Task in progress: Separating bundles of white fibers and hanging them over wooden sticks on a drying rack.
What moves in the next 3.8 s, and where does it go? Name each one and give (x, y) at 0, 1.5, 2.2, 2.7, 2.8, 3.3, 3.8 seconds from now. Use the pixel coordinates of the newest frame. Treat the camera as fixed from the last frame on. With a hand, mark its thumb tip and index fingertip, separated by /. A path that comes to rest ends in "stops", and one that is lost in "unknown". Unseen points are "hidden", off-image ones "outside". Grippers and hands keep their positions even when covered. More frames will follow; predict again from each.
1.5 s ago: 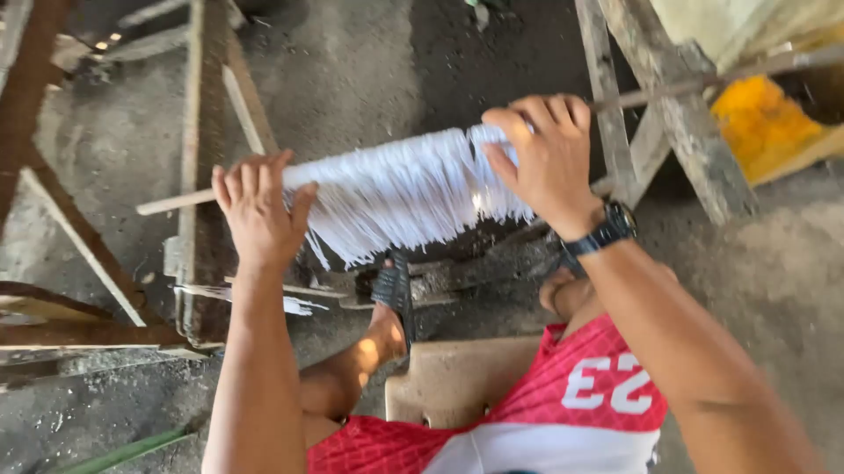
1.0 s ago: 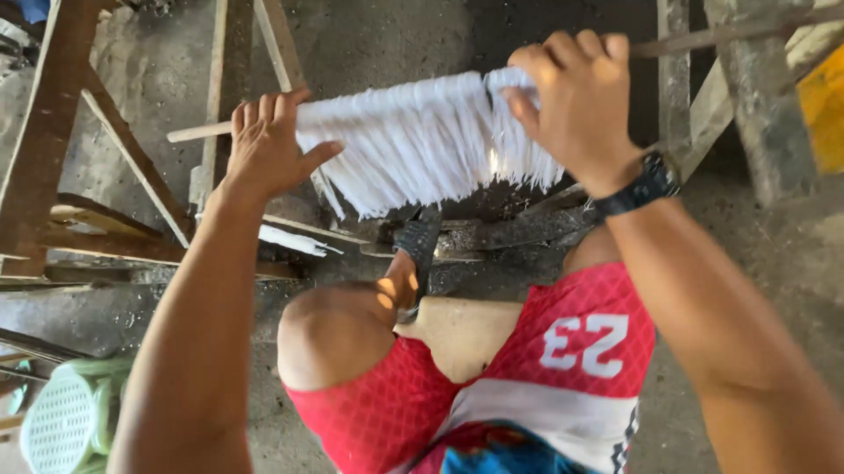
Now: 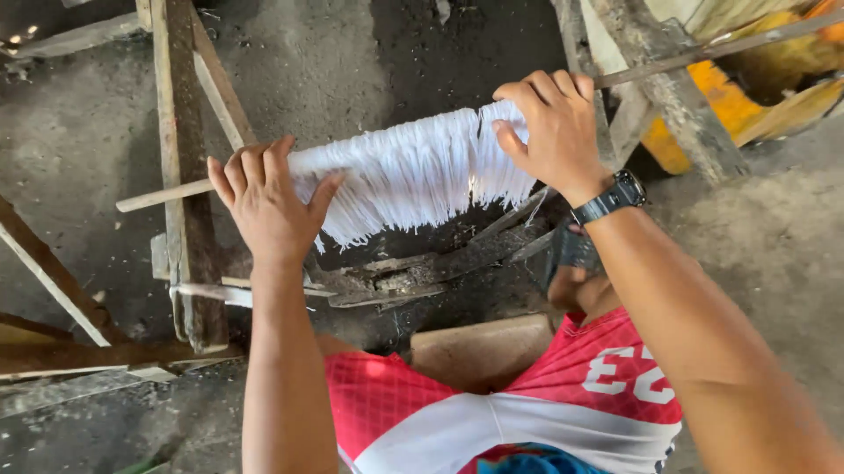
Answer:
thin bundle of white fibers: hidden hidden (599, 143) (617, 130) (617, 130) (596, 164) (554, 152)
left hand: (344, 173)/(286, 142) (342, 207)/(284, 176) (341, 204)/(284, 173) (343, 205)/(288, 176) (343, 207)/(286, 175) (310, 210)/(259, 191) (395, 198)/(358, 162)
right hand: (500, 122)/(499, 99) (493, 145)/(488, 129) (590, 120)/(597, 84) (521, 164)/(537, 144) (551, 156)/(562, 129) (601, 140)/(601, 128) (559, 138)/(558, 138)

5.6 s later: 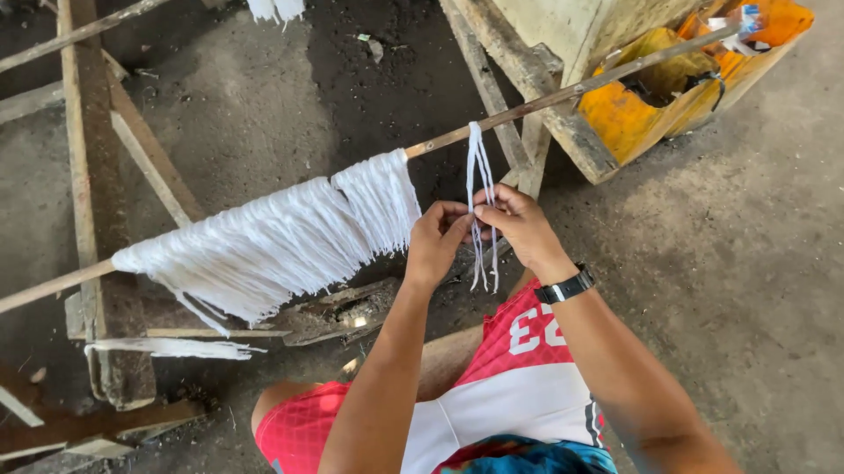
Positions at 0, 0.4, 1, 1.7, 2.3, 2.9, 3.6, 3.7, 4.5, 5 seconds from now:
left hand: (469, 217)/(467, 211) (472, 234)/(471, 225) (469, 231)/(469, 224) (461, 221)/(459, 225) (448, 219)/(453, 222) (456, 288)/(457, 287) (469, 210)/(469, 210) (470, 215)/(465, 214) (479, 228)/(477, 232) (467, 222)/(471, 226)
right hand: (476, 211)/(476, 199) (478, 228)/(479, 215) (474, 232)/(477, 223) (486, 211)/(476, 210) (473, 213)/(475, 211) (463, 215)/(464, 213) (490, 224)/(489, 218) (493, 224)/(492, 217) (481, 224)/(479, 211) (489, 206)/(487, 205)

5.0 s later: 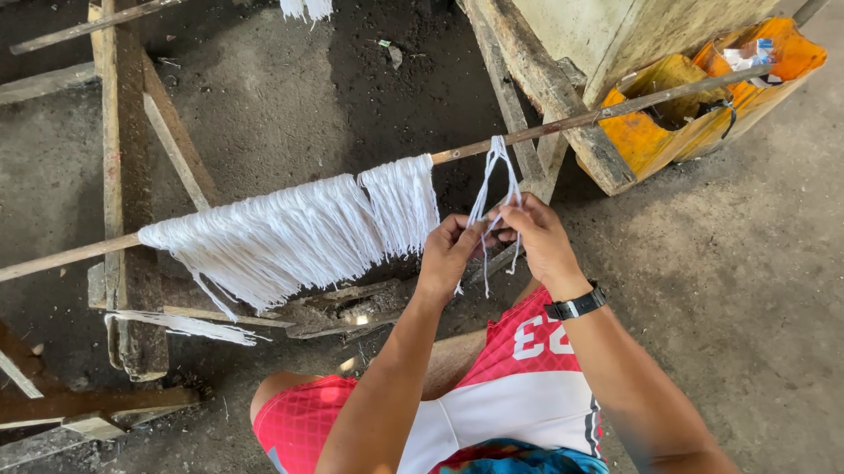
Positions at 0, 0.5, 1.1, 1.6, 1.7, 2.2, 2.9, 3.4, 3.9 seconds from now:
thin bundle of white fibers: (493, 211) (496, 213) (499, 216) (501, 217) (500, 218) (492, 215) (491, 220) (491, 220) (517, 191)
left hand: (480, 223)/(484, 227) (490, 240)/(489, 242) (485, 240)/(488, 238) (477, 241)/(473, 237) (478, 241)/(476, 238) (480, 242)/(478, 241) (480, 244)/(477, 241) (479, 243)/(478, 241) (418, 172)/(396, 142)
right hand: (503, 209)/(501, 208) (486, 229)/(485, 223) (489, 229)/(491, 223) (513, 225)/(500, 213) (513, 226)/(502, 211) (506, 218)/(490, 202) (499, 223)/(488, 200) (506, 217)/(487, 195) (530, 147)/(519, 146)

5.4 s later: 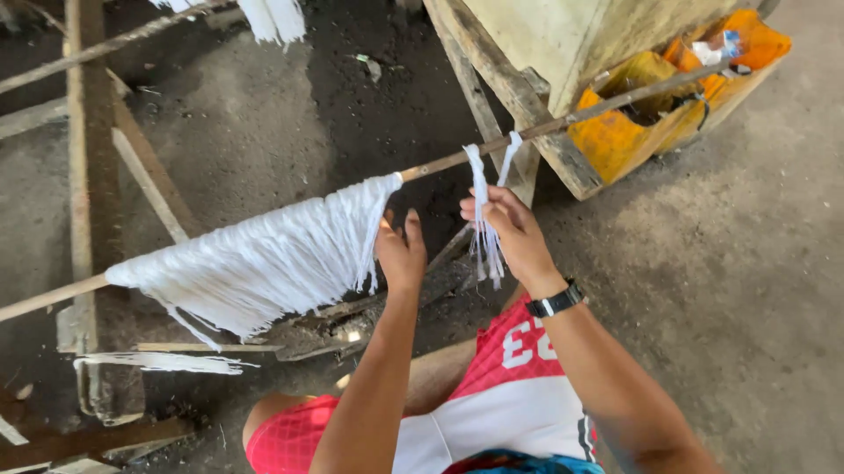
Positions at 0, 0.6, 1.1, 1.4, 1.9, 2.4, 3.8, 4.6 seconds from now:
small bundle of white fibers: (481, 211) (468, 230) (452, 220) (455, 233) (471, 224) (479, 225) (494, 214) (483, 228)
left hand: (413, 218)/(386, 210) (465, 226)/(464, 219) (445, 232)/(448, 231) (451, 236)/(454, 235) (444, 234)/(452, 243) (454, 249)/(460, 252) (421, 230)/(433, 235) (477, 256)/(472, 255)
right hand: (485, 202)/(474, 188) (479, 204)/(480, 194) (605, 363)/(609, 363) (533, 349)/(536, 339) (471, 209)/(464, 205) (460, 232)/(465, 227) (481, 227)/(483, 223) (480, 235)/(482, 239)

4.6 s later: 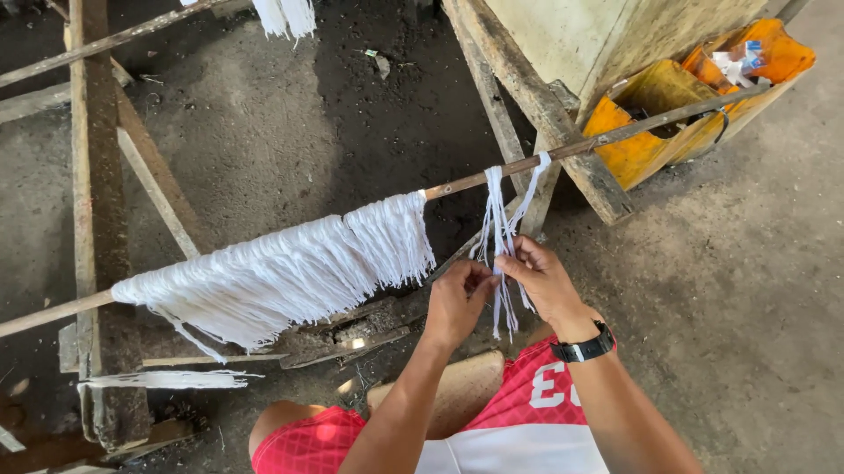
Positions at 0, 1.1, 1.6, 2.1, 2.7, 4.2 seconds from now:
small bundle of white fibers: (501, 248) (498, 243) (492, 241) (494, 242) (479, 222) (471, 226)
thin white fiber strand: hidden hidden hidden hidden (527, 231) (499, 206)
left hand: (494, 277)/(488, 275) (487, 284)/(487, 279) (496, 286)/(480, 275) (498, 275)/(490, 271) (460, 269)/(460, 267) (479, 216)/(483, 221)
right hand: (498, 256)/(500, 259) (495, 267)/(496, 265) (501, 258)/(494, 260) (503, 263)/(501, 260) (535, 250)/(533, 246) (495, 194)/(501, 197)

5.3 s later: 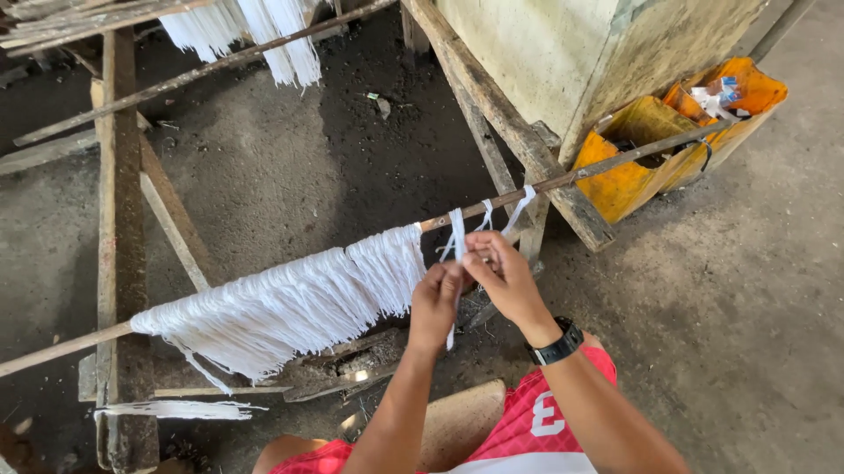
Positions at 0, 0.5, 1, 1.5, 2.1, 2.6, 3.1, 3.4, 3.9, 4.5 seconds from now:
small bundle of white fibers: (456, 263) (476, 267) (471, 271) (478, 253) (474, 253) (464, 255) (483, 258) (499, 247) (509, 240) (487, 261)
left hand: (456, 265)/(467, 267) (457, 245)/(461, 238) (458, 255)/(463, 258) (471, 278)/(476, 275) (458, 245)/(452, 240) (447, 245)/(446, 242) (435, 235)/(446, 235) (425, 245)/(447, 249) (421, 250)/(439, 256) (461, 335)/(455, 332)
right hand: (466, 255)/(465, 241) (479, 242)/(465, 236) (477, 249)/(472, 244) (467, 258)/(465, 249) (455, 259)/(461, 255) (454, 239)/(448, 228) (473, 249)/(471, 248) (494, 237)/(489, 239) (511, 227)/(509, 230) (489, 254)/(483, 248)

